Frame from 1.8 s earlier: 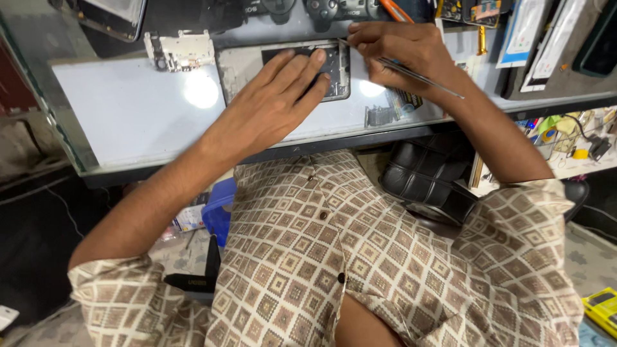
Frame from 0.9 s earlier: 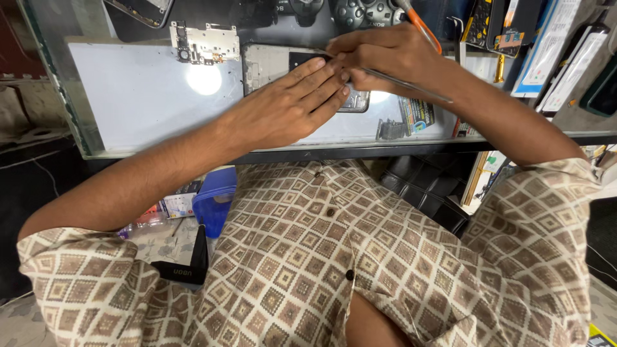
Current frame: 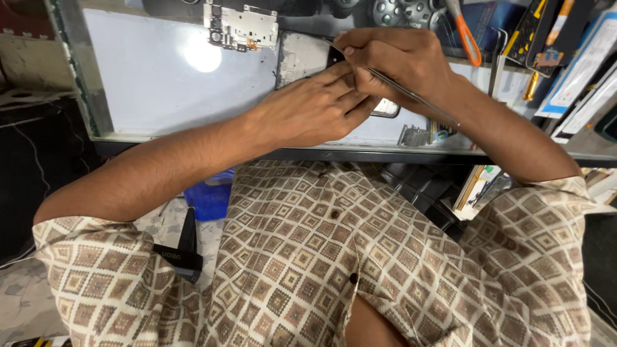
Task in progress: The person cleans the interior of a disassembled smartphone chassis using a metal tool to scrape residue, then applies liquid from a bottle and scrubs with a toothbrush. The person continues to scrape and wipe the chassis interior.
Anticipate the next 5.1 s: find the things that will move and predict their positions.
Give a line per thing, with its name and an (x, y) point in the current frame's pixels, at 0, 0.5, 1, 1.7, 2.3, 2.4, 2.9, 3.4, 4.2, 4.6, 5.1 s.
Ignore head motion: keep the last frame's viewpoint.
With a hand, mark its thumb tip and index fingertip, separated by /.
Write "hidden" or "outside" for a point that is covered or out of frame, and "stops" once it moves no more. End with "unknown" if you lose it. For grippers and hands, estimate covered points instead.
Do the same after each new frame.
gray and black phone chassis: (337, 75) (340, 71) (343, 74) (359, 82) (346, 85) (351, 85) (358, 89) (353, 95) (342, 101) stops
metal tweezers: (397, 87) (388, 81) (438, 60) (483, 136) (476, 133) (461, 141) (430, 115) (421, 120) (410, 130) (405, 131) (395, 112)
left hand: (348, 107)/(370, 91) (351, 103)/(376, 90) (363, 126)/(373, 93) (274, 109)/(288, 74) (336, 137)/(385, 106) (347, 163)/(379, 105) (338, 119)/(316, 82) (349, 114)/(365, 104) (352, 123)/(360, 116) (354, 122)/(357, 118) (355, 123)/(351, 116)
right hand: (341, 57)/(351, 54) (344, 62)/(354, 50) (392, 47)/(390, 37) (463, 116)/(445, 113) (447, 114)/(452, 90) (425, 112)/(432, 92) (405, 89)/(403, 67) (398, 95)/(401, 70) (375, 102)/(372, 91) (378, 109)/(372, 93) (358, 98)/(353, 78)

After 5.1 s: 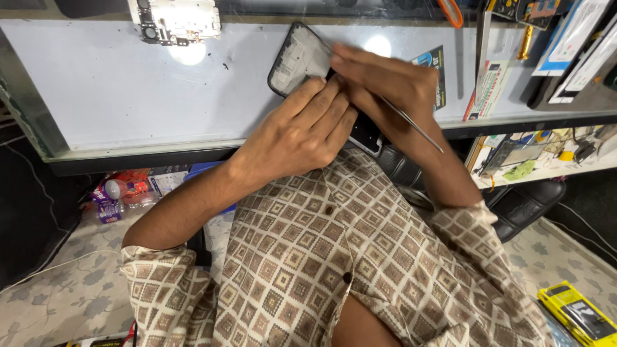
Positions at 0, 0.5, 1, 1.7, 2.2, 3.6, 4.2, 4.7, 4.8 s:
gray and black phone chassis: (326, 89) (326, 90) (324, 92) (328, 91) (329, 146) (257, 147) (269, 154) (269, 151) (270, 158)
metal tweezers: (386, 100) (390, 112) (369, 80) (366, 76) (499, 114) (374, 147) (377, 156) (367, 147) (371, 154)
left hand: (343, 113)/(339, 106) (342, 116)/(336, 106) (342, 114)/(340, 104) (343, 117)/(348, 105) (320, 150)/(320, 125) (332, 161)/(255, 108) (323, 151)/(259, 132) (323, 143)/(271, 117) (321, 140)/(277, 112)
right hand: (345, 87)/(337, 65) (341, 84)/(333, 60) (335, 64)/(321, 39) (330, 61)/(318, 38) (548, 85)/(518, 82) (344, 126)/(352, 123) (339, 124)/(344, 120) (332, 120)/(336, 114) (331, 121)/(335, 113)

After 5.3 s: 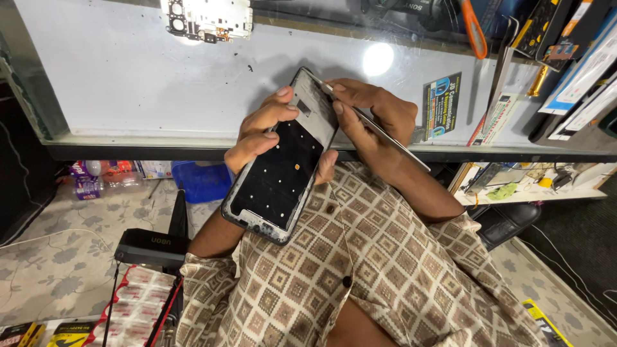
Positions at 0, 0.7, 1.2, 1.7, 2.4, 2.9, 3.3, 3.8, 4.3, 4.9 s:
gray and black phone chassis: (282, 154) (278, 154) (324, 136) (332, 110) (322, 109) stops
metal tweezers: (371, 122) (358, 127) (432, 144) (429, 143) (476, 132) (434, 145) (435, 141) (452, 139) (449, 129) (451, 130)
left hand: (336, 149)/(277, 132) (337, 149)/(276, 125) (379, 179)/(348, 86) (329, 162)/(267, 81) (341, 132)/(351, 113) stops
right hand: (340, 106)/(345, 100) (332, 116)/(336, 108) (409, 192)/(416, 147) (379, 133)/(411, 138) (470, 167)/(441, 116) (414, 131)/(421, 120) (413, 127)/(420, 117) (415, 118)/(419, 114) (418, 116)/(422, 112) (412, 111)/(418, 109)

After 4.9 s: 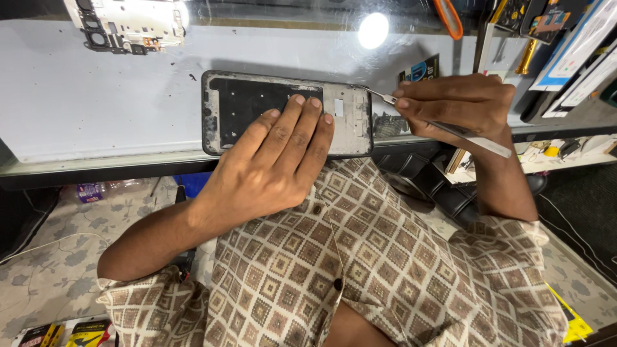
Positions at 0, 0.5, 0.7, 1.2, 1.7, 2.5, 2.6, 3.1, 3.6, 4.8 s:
metal tweezers: (434, 122) (421, 123) (427, 118) (381, 131) (396, 137) (348, 127) (365, 133) (307, 99) (311, 97) (325, 129)
left hand: (312, 136)/(316, 114) (311, 137)/(317, 114) (312, 137)/(319, 114) (314, 145)/(319, 118) (314, 144)/(320, 118) (316, 141)/(311, 120) (317, 145)/(313, 122) (325, 152)/(315, 130) (327, 154)/(320, 129) (325, 147)/(314, 129)
right hand: (390, 104)/(395, 103) (382, 107)/(387, 105) (383, 107)/(386, 102) (350, 121)/(354, 113) (349, 118)/(349, 107) (322, 120)/(320, 102) (320, 118)/(318, 101) (280, 92)/(272, 79) (283, 99)/(273, 89) (289, 110)/(274, 89)

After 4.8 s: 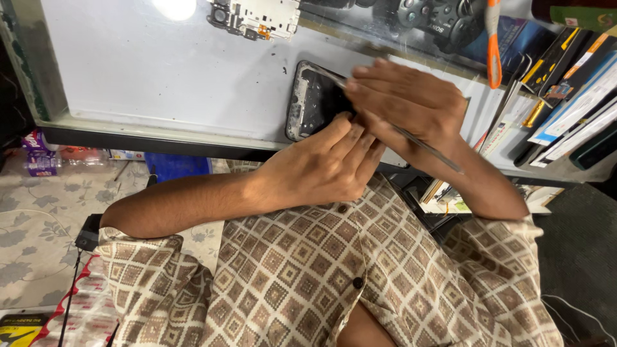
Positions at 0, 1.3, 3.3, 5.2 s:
gray and black phone chassis: (349, 114) (374, 146) (359, 96) (370, 85)
metal tweezers: (397, 128) (464, 26) stops
left hand: (368, 150)/(362, 132) (378, 181)/(394, 175) (357, 126)/(380, 111) (359, 125)/(386, 105)
right hand: (356, 109)/(350, 87) (398, 146)/(414, 102) (476, 24)/(480, 43) unknown

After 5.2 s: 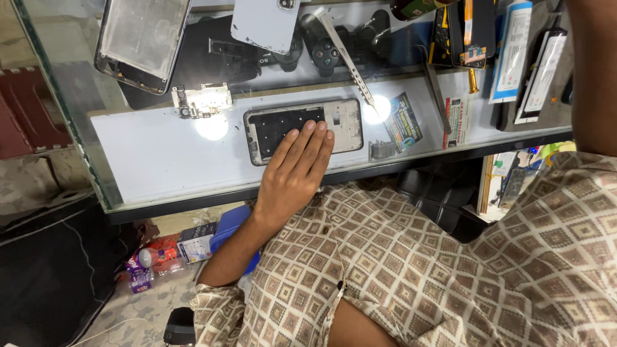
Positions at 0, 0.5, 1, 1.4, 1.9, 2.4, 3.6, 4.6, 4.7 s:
clear spray bottle: hidden outside outside outside (427, 1) (465, 47) (454, 90) (458, 88) (459, 88)
left hand: (318, 156)/(329, 133) (318, 154)/(330, 132) (317, 150)/(330, 127) (317, 148)/(327, 124) (317, 146)/(328, 126) (315, 146)/(328, 125) (306, 142)/(323, 125) (312, 146)/(325, 126) (312, 146)/(325, 125)

